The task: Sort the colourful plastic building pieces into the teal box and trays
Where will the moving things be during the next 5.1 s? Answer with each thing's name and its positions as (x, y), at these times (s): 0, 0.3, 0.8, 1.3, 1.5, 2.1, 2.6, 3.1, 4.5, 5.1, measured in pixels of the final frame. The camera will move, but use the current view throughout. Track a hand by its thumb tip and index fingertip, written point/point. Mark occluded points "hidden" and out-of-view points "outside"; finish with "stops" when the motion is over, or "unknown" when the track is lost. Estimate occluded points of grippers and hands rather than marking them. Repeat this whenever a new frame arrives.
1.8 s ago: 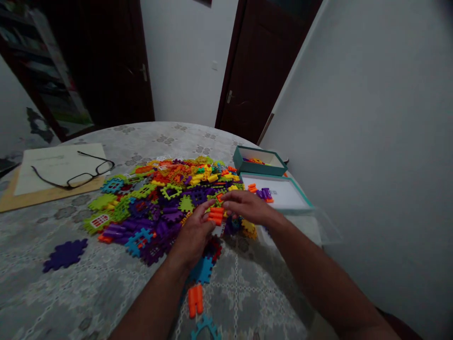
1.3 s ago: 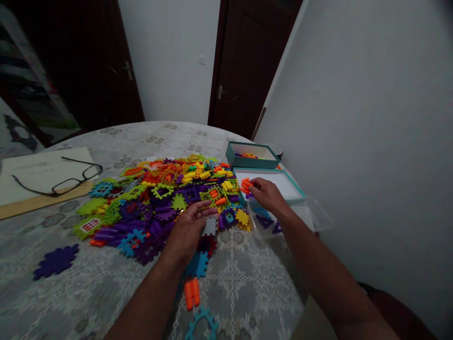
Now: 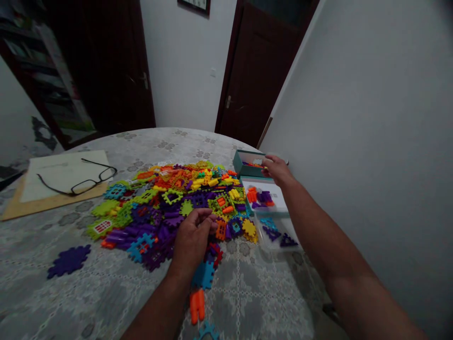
orange double-tube connector: (197, 306) (197, 306) (197, 306) (197, 306) (190, 302) (171, 292) (169, 305) (169, 305) (169, 305) hidden
light blue arch frame piece: (207, 332) (207, 332) (207, 332) (203, 318) (200, 292) (192, 299) (193, 308) (193, 308) hidden hidden
left hand: (214, 216)/(212, 213) (213, 218)/(212, 214) (212, 236)/(209, 223) (201, 309)/(190, 265) (198, 284)/(189, 251) (180, 273)/(164, 247) (166, 253)/(140, 238) (179, 240)/(162, 237) (213, 227)/(202, 215) (213, 225)/(204, 208)
right hand: (260, 164)/(260, 160) (257, 180)/(253, 177) (228, 221)/(233, 205) (226, 224)/(236, 208) (220, 233)/(225, 216) (223, 251)/(225, 231) (211, 259)/(220, 234) (205, 245)/(213, 224) (225, 215)/(215, 211) (232, 211)/(228, 200)

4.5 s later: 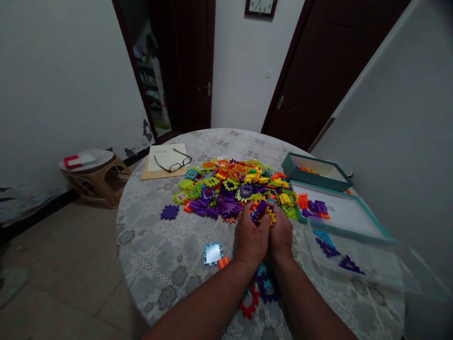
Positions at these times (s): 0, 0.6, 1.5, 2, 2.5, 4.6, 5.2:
handful of colourful building pieces: (263, 212) (268, 211) (265, 207) (264, 209) (265, 207) (260, 204) (254, 201)
left hand: (266, 215)/(256, 203) (266, 214)/(259, 198) (272, 209)/(261, 198) (268, 208)/(256, 195) (268, 207)/(257, 199) (264, 205)/(253, 194) (257, 201)/(243, 188)
right hand: (278, 209)/(267, 204) (286, 207)/(280, 197) (278, 203)/(275, 195) (276, 206)/(274, 196) (277, 206)/(276, 196) (279, 199)/(268, 194) outside

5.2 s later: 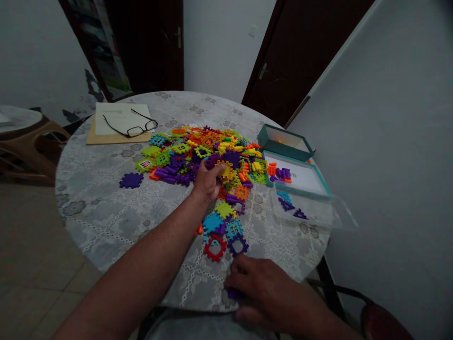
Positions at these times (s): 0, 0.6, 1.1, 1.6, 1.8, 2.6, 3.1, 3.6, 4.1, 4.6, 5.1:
purple double-tube connector: (235, 292) (231, 199) (252, 179) (284, 171) (278, 174) hidden hidden hidden hidden hidden hidden
purple square piece: hidden hidden hidden hidden hidden (243, 170) (248, 175) (273, 143) (277, 137) (281, 131) (281, 131)
left hand: (227, 167)/(214, 155) (226, 166)/(215, 157) (229, 167)/(218, 158) (233, 169)/(223, 161) (233, 169)/(223, 161) (230, 168)/(223, 161) (231, 168)/(226, 162) stops
right hand: (239, 312)/(229, 291) (234, 201)/(230, 196) (255, 181)/(253, 171) (286, 172)/(283, 163) (286, 174)/(279, 168) (248, 168)/(248, 167) (253, 173)/(248, 168) (276, 144)/(277, 142) (271, 142)/(271, 142) (248, 178)/(242, 168) (281, 137)/(286, 128)

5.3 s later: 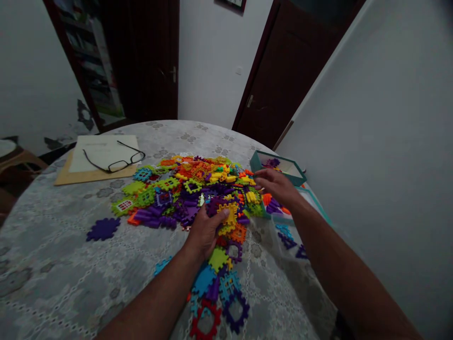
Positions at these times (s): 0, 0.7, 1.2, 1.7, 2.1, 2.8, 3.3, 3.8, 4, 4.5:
yellow square piece: hidden (241, 213) (269, 168) hidden hidden hidden hidden hidden hidden hidden
small light blue frame piece: hidden hidden hidden hidden hidden (239, 207) (248, 205) hidden hidden hidden
yellow frame piece: hidden hidden hidden hidden hidden hidden hidden hidden (235, 211) (251, 208)
left hand: (230, 211)/(221, 200) (223, 202)/(224, 200) (222, 202)/(219, 198) (226, 203)/(225, 200) (224, 203)/(222, 201) (227, 206)/(226, 202) (230, 209)/(225, 204) (229, 208)/(223, 203) (231, 209)/(225, 203) (233, 212)/(226, 207)
right hand: (257, 181)/(255, 177) (247, 209)/(248, 206) (273, 167)/(275, 167) (243, 205)/(236, 201) (252, 202)/(254, 205) (240, 209)/(236, 203) (252, 203)/(250, 198) (263, 177)/(263, 175) (243, 208)/(239, 201) (258, 209)/(252, 199)

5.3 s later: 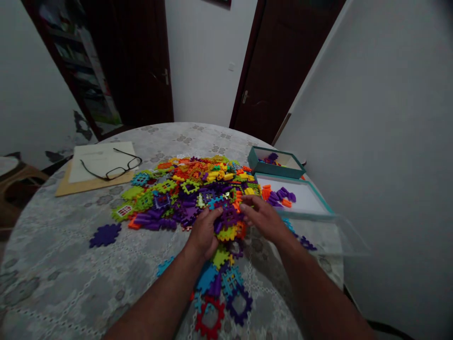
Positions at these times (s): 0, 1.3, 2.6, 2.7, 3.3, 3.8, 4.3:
yellow square piece: hidden hidden hidden hidden (239, 238) (267, 159) hidden
right hand: (242, 205)/(240, 199) (235, 230)/(240, 231) (273, 161)/(272, 157) (269, 170)/(267, 165) (243, 235)/(237, 229) (269, 162)/(272, 158) (251, 192)/(248, 189)

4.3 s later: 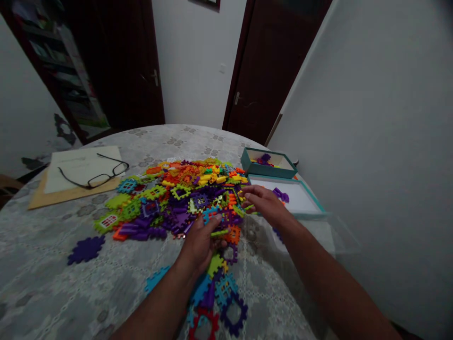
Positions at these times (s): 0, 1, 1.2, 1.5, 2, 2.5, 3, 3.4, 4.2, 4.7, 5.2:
handful of colourful building pieces: (216, 225) (223, 229) (222, 229) (221, 230) (219, 229) (223, 229) (229, 246) (221, 231) (226, 232) (224, 233) (226, 223)
purple frame piece: hidden (257, 168) (261, 159) hidden hidden hidden hidden hidden hidden hidden hidden
light blue square frame piece: hidden (226, 221) (223, 221) (223, 222) (234, 212) (256, 154) hidden hidden hidden hidden hidden
orange double-tube connector: hidden hidden hidden hidden (218, 218) (224, 216) (237, 229) (274, 199) (285, 209) (285, 209) hidden
lime green window piece: hidden hidden hidden hidden hidden hidden hidden (221, 231) (227, 228) (235, 221) (257, 161)
left hand: (223, 218)/(219, 216) (231, 223)/(226, 223) (228, 222)/(223, 223) (228, 223)/(225, 219) (219, 220)/(223, 218) (223, 219)/(223, 221) (238, 225)/(239, 237) (215, 217)/(221, 220) (227, 235)/(229, 219) (226, 230)/(228, 224) (229, 222)/(227, 221)
right hand: (244, 197)/(241, 193) (259, 171)/(262, 165) (261, 162)/(264, 156) (240, 196)/(237, 194) (238, 207)/(237, 206) (259, 161)/(260, 158) (236, 234)/(230, 220) (277, 201)/(275, 196) (240, 230)/(235, 224) (241, 217)/(245, 220) (259, 166)/(263, 162)

